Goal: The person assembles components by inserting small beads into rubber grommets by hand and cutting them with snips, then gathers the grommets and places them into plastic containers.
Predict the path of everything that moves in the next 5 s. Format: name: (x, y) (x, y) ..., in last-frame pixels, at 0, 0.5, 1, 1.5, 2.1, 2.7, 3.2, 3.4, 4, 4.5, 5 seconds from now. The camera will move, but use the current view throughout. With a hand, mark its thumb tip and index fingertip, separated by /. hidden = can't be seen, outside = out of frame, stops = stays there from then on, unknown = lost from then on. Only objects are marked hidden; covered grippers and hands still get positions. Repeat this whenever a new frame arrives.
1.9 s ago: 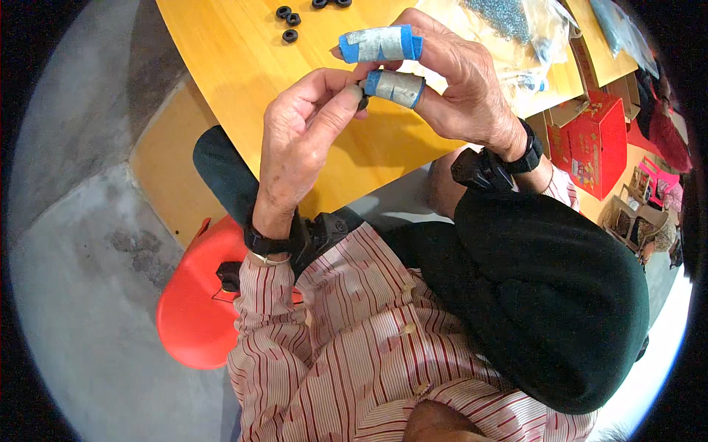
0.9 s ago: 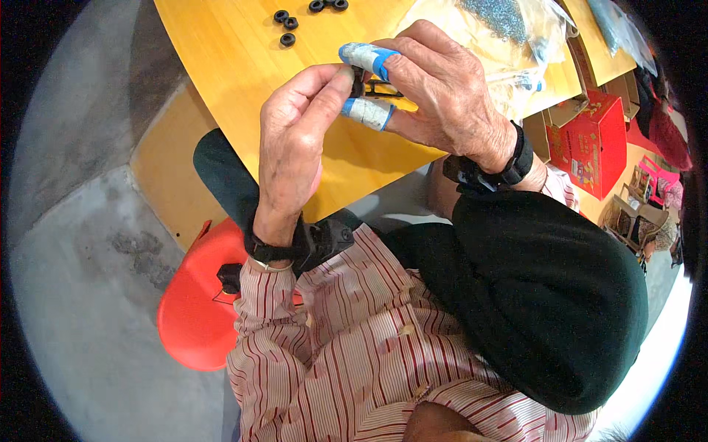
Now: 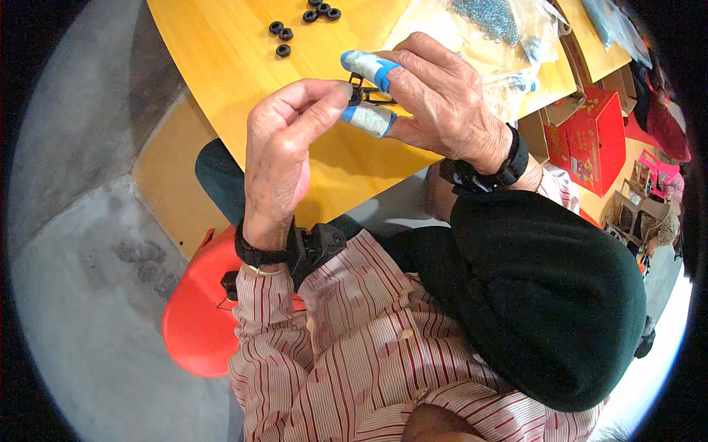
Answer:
black rubber grommet assembly: (354, 94) (351, 94) (351, 93) (357, 90) (351, 96) (348, 111) (354, 121) (357, 116) (355, 112) (356, 112) (367, 119)
left hand: (336, 96)/(347, 90) (334, 89)/(351, 88) (337, 88)/(355, 89) (340, 85)/(356, 82) (356, 116)/(318, 46) (374, 149)/(354, 68) (377, 158)/(355, 78) (380, 151)/(355, 78) (347, 109)/(350, 95) (344, 106)/(350, 97) (358, 114)/(361, 108)
right hand: (372, 108)/(361, 64) (368, 106)/(361, 69) (366, 105)/(362, 69) (366, 103)/(353, 61) (360, 122)/(352, 77) (364, 139)/(361, 92) (364, 148)/(356, 95) (365, 138)/(358, 93) (376, 115)/(354, 86) (388, 115)/(373, 90) (388, 117)/(373, 94)

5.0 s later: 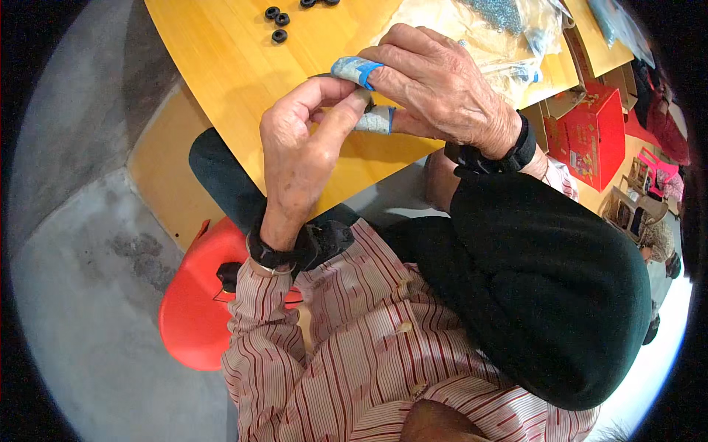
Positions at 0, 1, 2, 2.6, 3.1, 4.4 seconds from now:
black rubber grommet assembly: (367, 104) (370, 106) (370, 113) (371, 101) (378, 95) (502, 79)
left hand: (359, 98)/(361, 92) (375, 143)/(376, 64) (371, 143)/(375, 81) (370, 131)/(372, 67) (377, 124)/(366, 62) (332, 51)/(305, 19)
right hand: (389, 103)/(375, 78) (372, 123)/(375, 90) (374, 127)/(391, 107) (372, 117)/(387, 94) (386, 110)/(389, 85) (517, 93)/(508, 63)

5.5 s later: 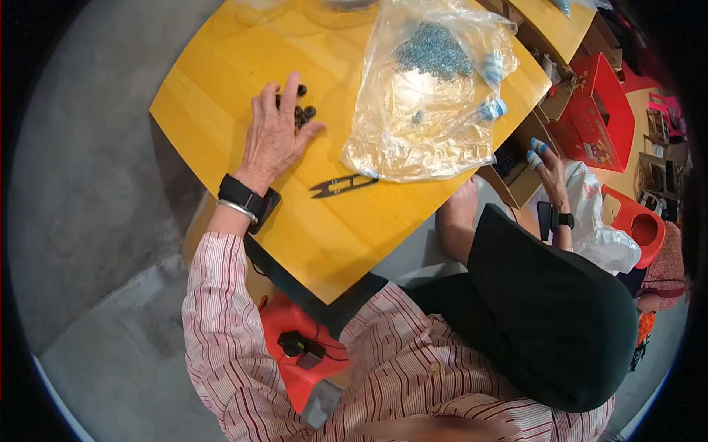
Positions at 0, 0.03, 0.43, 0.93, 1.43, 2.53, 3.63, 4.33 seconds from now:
handful of black rubber grommets: (297, 108) (297, 109) (292, 103) (289, 106) (274, 89) outside hidden hidden
left hand: (311, 119)/(293, 83) (313, 117)/(297, 81) (311, 106)/(299, 94) (309, 107)/(301, 103) (286, 61)/(281, 71) outside (246, 252)/(260, 255) (251, 245)/(266, 246)
right hand: (532, 155)/(533, 141) (532, 157)/(533, 144) (519, 169)/(516, 161) (513, 165)/(509, 157) (513, 167)/(509, 161) (509, 172)/(505, 166) (466, 184)/(452, 166) (620, 234)/(604, 236)

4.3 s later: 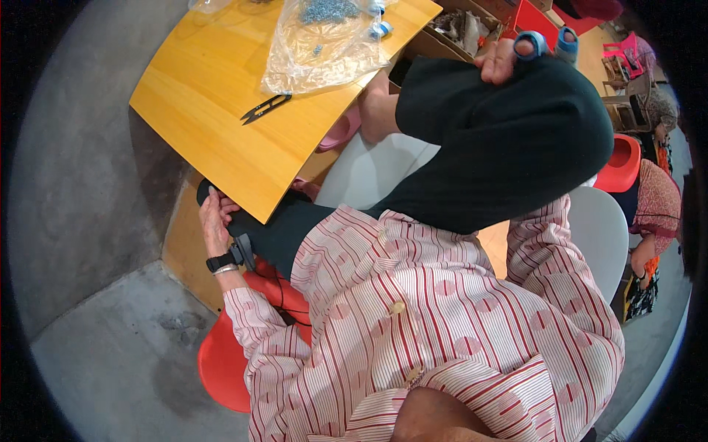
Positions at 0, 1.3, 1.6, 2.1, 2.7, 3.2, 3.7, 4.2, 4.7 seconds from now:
left hand: (211, 187)/(226, 191) (194, 195)/(197, 195) (244, 114)/(242, 104) (327, 56)/(334, 44) (306, 26)/(314, 9) (306, 46)/(308, 28) (305, 52)/(307, 38) stops
right hand: (530, 65)/(502, 63) (486, 34)/(483, 20) (450, 39)/(450, 25) (446, 52)/(452, 38) (446, 58)/(448, 47) stops

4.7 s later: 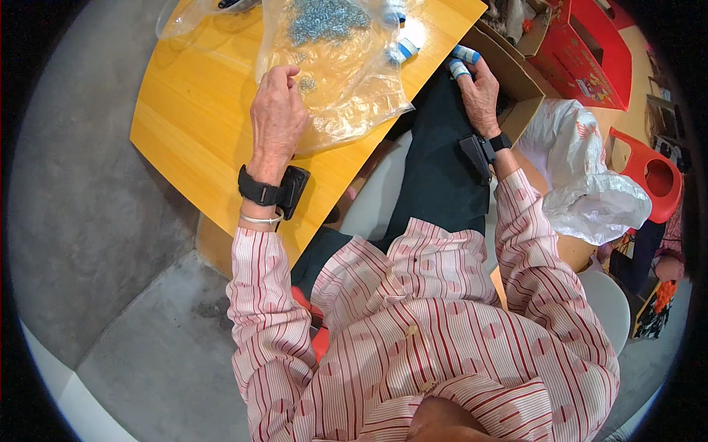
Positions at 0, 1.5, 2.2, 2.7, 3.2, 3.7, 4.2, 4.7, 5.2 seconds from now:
left hand: (294, 86)/(294, 73) (295, 87)/(291, 69) (370, 173)/(357, 166) (362, 184)/(357, 175) (372, 178)/(365, 170) (371, 179)/(365, 169) (325, 205)/(318, 203) (225, 83)/(228, 61) (252, 30)/(262, 7)
right hand: (455, 65)/(455, 51) (456, 65)/(454, 51) (450, 64)/(450, 52) (447, 71)/(448, 58) (449, 65)/(453, 53) (444, 59)/(452, 44) (448, 54)/(453, 42) (440, 57)/(449, 54) (438, 59)/(447, 57)

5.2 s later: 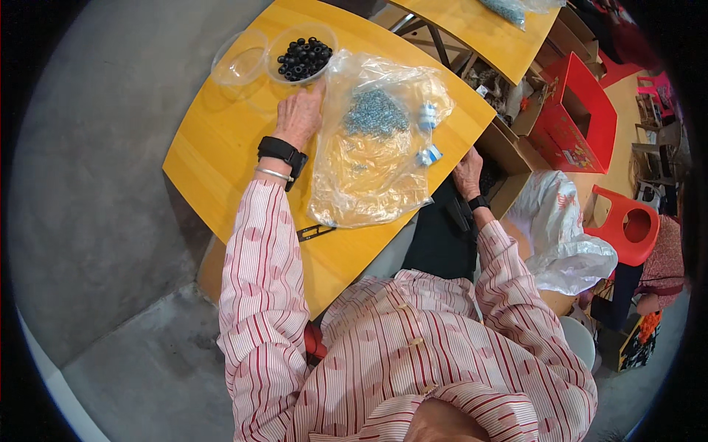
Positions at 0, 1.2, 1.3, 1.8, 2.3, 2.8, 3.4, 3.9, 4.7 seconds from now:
empty clear plastic bowl: (240, 60) (240, 60) (240, 60) (232, 64) (226, 69) (207, 107) (326, 129) (446, 152) (597, 290)
left hand: (311, 103)/(321, 84) (321, 109)/(319, 110) (289, 93)/(289, 99) (231, 86)/(232, 87) (218, 92)/(223, 94) (196, 138)/(199, 135) (294, 176)/(291, 150) (415, 188)/(400, 157) (434, 239)/(421, 227)
right hand: (448, 147)/(455, 144) (446, 145)/(453, 141) (446, 145)/(453, 141) (441, 147)/(447, 142) (433, 146)/(441, 143) (434, 143)/(439, 142) (471, 149)/(477, 136) (480, 172)/(468, 131) (598, 281)/(585, 262)

